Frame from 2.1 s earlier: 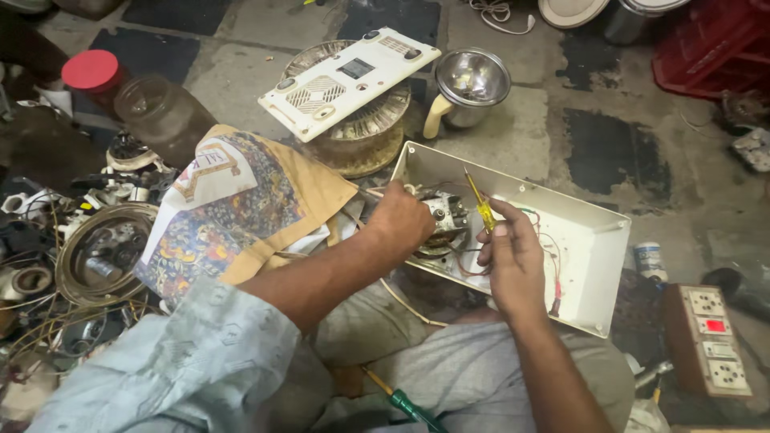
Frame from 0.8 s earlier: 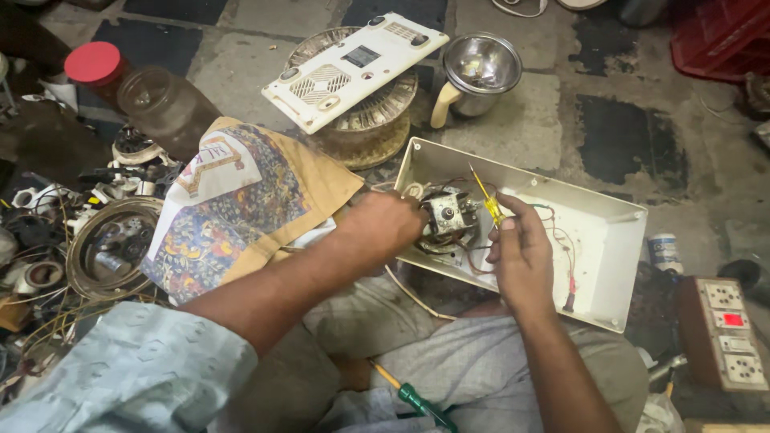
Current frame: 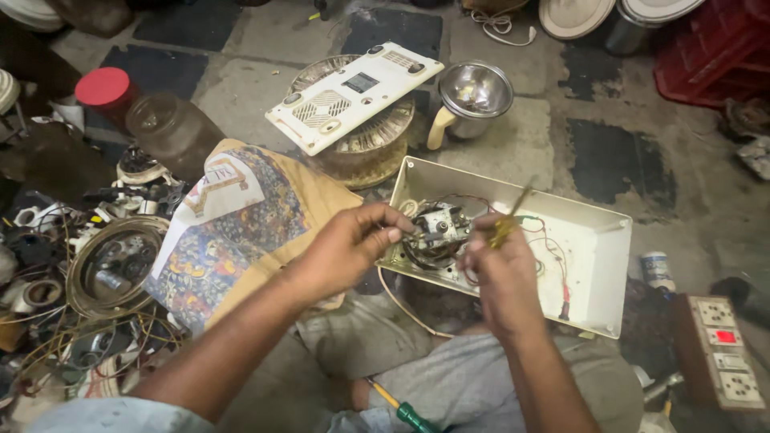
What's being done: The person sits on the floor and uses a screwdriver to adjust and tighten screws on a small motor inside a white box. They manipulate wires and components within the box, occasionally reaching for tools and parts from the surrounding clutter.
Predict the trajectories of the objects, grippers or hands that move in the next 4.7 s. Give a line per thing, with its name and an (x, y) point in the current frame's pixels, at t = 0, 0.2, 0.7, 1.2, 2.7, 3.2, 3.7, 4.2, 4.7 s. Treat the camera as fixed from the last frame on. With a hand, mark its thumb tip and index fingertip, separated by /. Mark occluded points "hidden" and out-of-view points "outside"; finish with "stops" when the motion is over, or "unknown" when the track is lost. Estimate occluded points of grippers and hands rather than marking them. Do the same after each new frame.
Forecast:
yellow tester screwdriver: (509, 219) (489, 231) (503, 264) (454, 330) (474, 354) hidden hidden hidden hidden
small dark carbon brush: (415, 237) (430, 242) (450, 246) (453, 260) (427, 338) (432, 336) (451, 339) hidden hidden
left hand: (402, 235)/(410, 232) (413, 248)/(423, 243) (446, 256)/(452, 246) (452, 267)/(461, 255) (411, 320)/(416, 308) (421, 330)/(429, 315) (442, 351)/(443, 340) (471, 360)/(459, 339) (248, 339)/(231, 316)
right hand: (474, 241)/(479, 218) (447, 251)/(449, 227) (457, 255)/(468, 239) (451, 274)/(462, 267) (445, 340)/(450, 335) (441, 344)/(443, 322) (459, 328)/(459, 328) (486, 301)/(485, 298) (380, 280)/(380, 278)

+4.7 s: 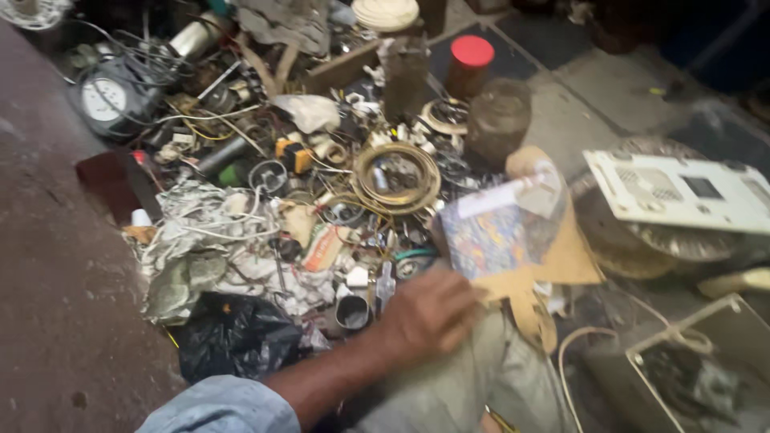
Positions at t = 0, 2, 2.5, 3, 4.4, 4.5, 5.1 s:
floral tote bag with tan trim: (517, 235) (468, 105) (453, 83) (381, 106) (399, 126) stops
piece of red sandpaper: hidden hidden hidden hidden hidden (533, 164) (662, 316)
left hand: (469, 320)/(480, 295) (422, 68)/(432, 34) (348, 56)/(352, 37) (305, 70)/(314, 47) (542, 180)/(541, 177) (548, 166)/(539, 164) (646, 329)/(685, 307)

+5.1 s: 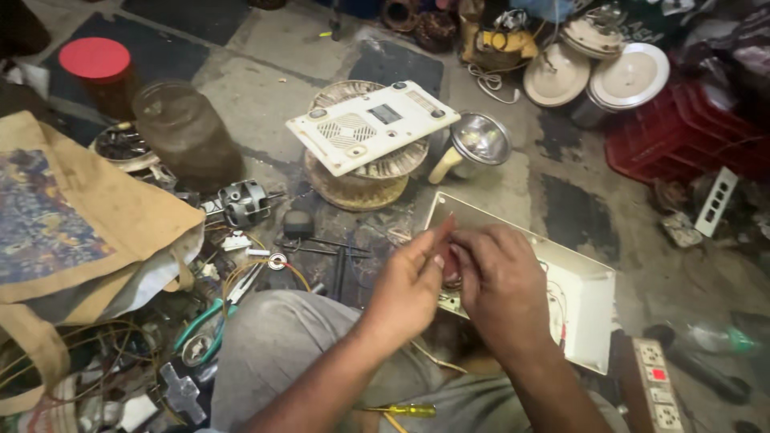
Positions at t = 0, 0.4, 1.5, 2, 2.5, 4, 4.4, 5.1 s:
white appliance housing with motor: (523, 283) (523, 283) (523, 283) (523, 283) (523, 283) (528, 275) (519, 263) (498, 281)
piece of red sandpaper: (448, 247) (455, 249) (455, 241) (397, 216) (367, 201) hidden hidden hidden
left hand: (445, 258)/(455, 222) (448, 260)/(461, 220) (448, 255)/(462, 217) (389, 230)/(398, 199) (362, 208)/(361, 194) (432, 275)/(422, 271) (438, 269)/(426, 272) (456, 263)/(447, 271)
right hand: (460, 252)/(457, 235) (470, 260)/(463, 241) (487, 269)/(474, 252) (563, 258)/(554, 247) (573, 300)/(574, 286) (488, 249)/(481, 234) (490, 250)/(486, 238) (491, 256)/(481, 249)

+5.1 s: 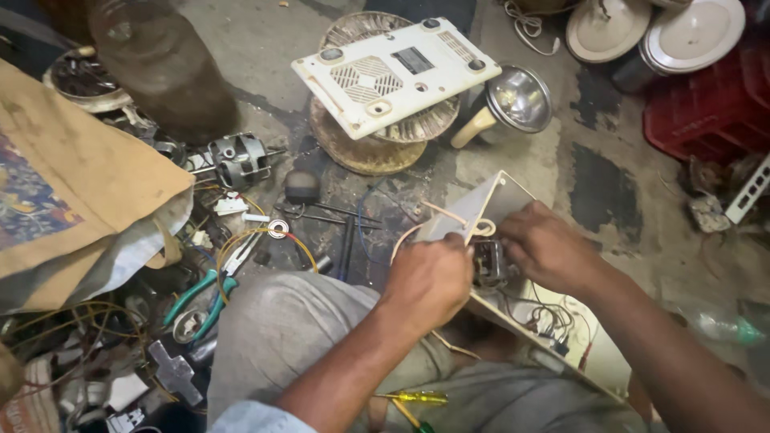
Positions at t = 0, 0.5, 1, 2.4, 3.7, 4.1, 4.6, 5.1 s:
white appliance housing with motor: (520, 289) (551, 360) (564, 409) outside outside outside outside outside
left hand: (469, 256)/(456, 262) (500, 292)/(487, 282) (525, 329)/(514, 305) (411, 311)/(421, 316) (462, 348)/(465, 354) (465, 360)/(468, 359) (471, 363)/(472, 356) (462, 364)/(461, 358)
right hand: (508, 247)/(497, 237) (524, 283)/(520, 278) (509, 329)/(521, 285) (594, 430)/(646, 372) outside outside outside outside

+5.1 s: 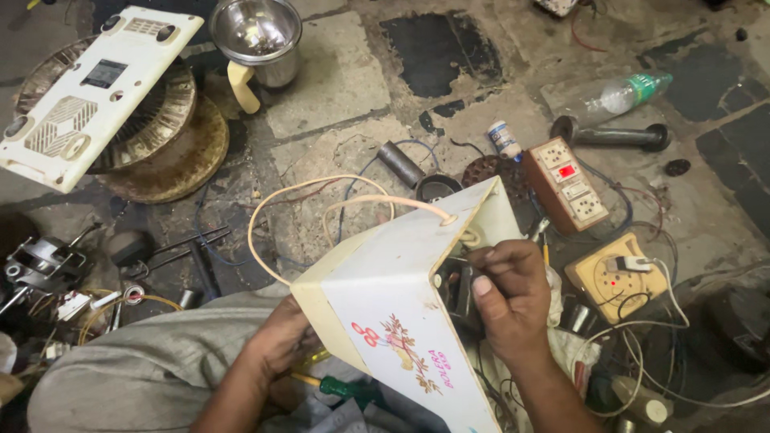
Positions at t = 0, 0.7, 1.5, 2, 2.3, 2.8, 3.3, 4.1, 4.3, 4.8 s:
left hand: (338, 293)/(350, 286) (343, 288)/(357, 278) (346, 281)/(361, 278) (342, 284)/(366, 273) (347, 281)/(365, 274) (338, 288)/(365, 275) (347, 284)/(361, 273) (344, 283)/(357, 274) (344, 282)/(359, 276) (354, 273)/(372, 275)

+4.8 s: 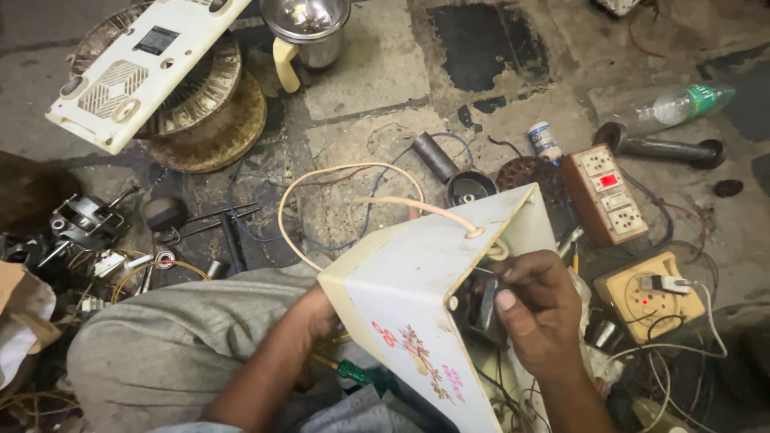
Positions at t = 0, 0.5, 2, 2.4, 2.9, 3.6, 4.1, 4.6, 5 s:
white appliance housing with motor: (445, 309) (458, 261) (400, 173) (374, 164) (384, 164) stops
piece of red sandpaper: hidden hidden hidden (416, 86) (414, 182) hidden hidden hidden hidden
left hand: (376, 265)/(393, 270) (306, 219)/(343, 230) (356, 174)/(330, 150) (273, 174)/(263, 160) (275, 173)/(273, 168) (243, 185)/(252, 170) (284, 204)/(285, 184) (327, 223)/(322, 194) (298, 217)/(298, 182)
right hand: (504, 296)/(515, 278) (396, 240)/(396, 222) (395, 134)/(366, 122) (429, 102)/(434, 60) (435, 172)/(444, 154) (351, 216)/(354, 189) (347, 215)/(341, 194) (348, 207)/(352, 192) (337, 204)/(335, 189)

